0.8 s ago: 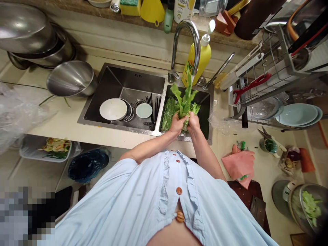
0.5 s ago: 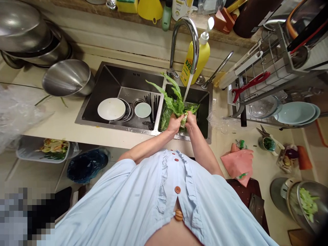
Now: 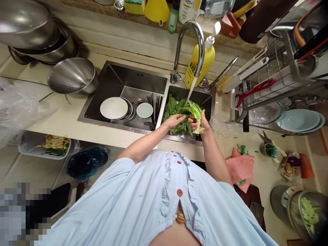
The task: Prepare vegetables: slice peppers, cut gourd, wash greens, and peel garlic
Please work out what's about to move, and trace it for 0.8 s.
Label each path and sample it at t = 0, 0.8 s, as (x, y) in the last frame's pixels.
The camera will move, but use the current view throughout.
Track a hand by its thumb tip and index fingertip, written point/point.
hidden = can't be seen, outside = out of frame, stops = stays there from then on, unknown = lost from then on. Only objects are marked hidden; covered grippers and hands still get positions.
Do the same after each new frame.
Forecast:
bunch of leafy greens: (190, 113) (180, 110)
right hand: (201, 108)/(190, 117) (185, 118)/(187, 121)

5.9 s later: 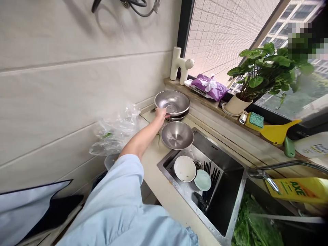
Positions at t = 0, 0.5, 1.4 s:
steel mesh colander: hidden (171, 108) (194, 199)

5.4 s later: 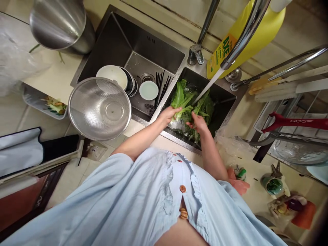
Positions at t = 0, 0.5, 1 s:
right hand: (191, 112)/(191, 115) (182, 116)/(183, 119) (180, 123)/(180, 123)

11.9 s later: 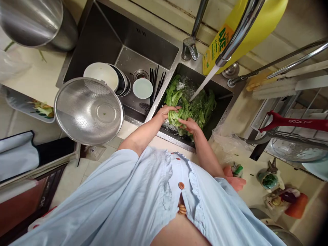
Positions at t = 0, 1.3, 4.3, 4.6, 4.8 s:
left hand: (177, 111)/(180, 108) (183, 114)/(180, 113) (181, 116)/(179, 114) (187, 115)/(183, 115) (183, 116)/(180, 115)
right hand: (180, 119)/(182, 118) (183, 109)/(184, 110) (181, 116)/(180, 124) (191, 112)/(179, 121) (190, 118)/(191, 120)

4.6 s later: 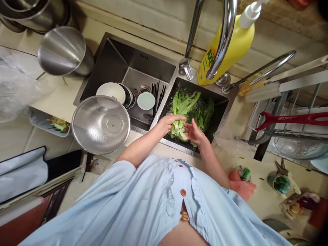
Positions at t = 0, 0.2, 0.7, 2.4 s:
right hand: (191, 118)/(181, 127) (191, 123)/(192, 125) (190, 119)/(186, 125) (184, 125)/(183, 127)

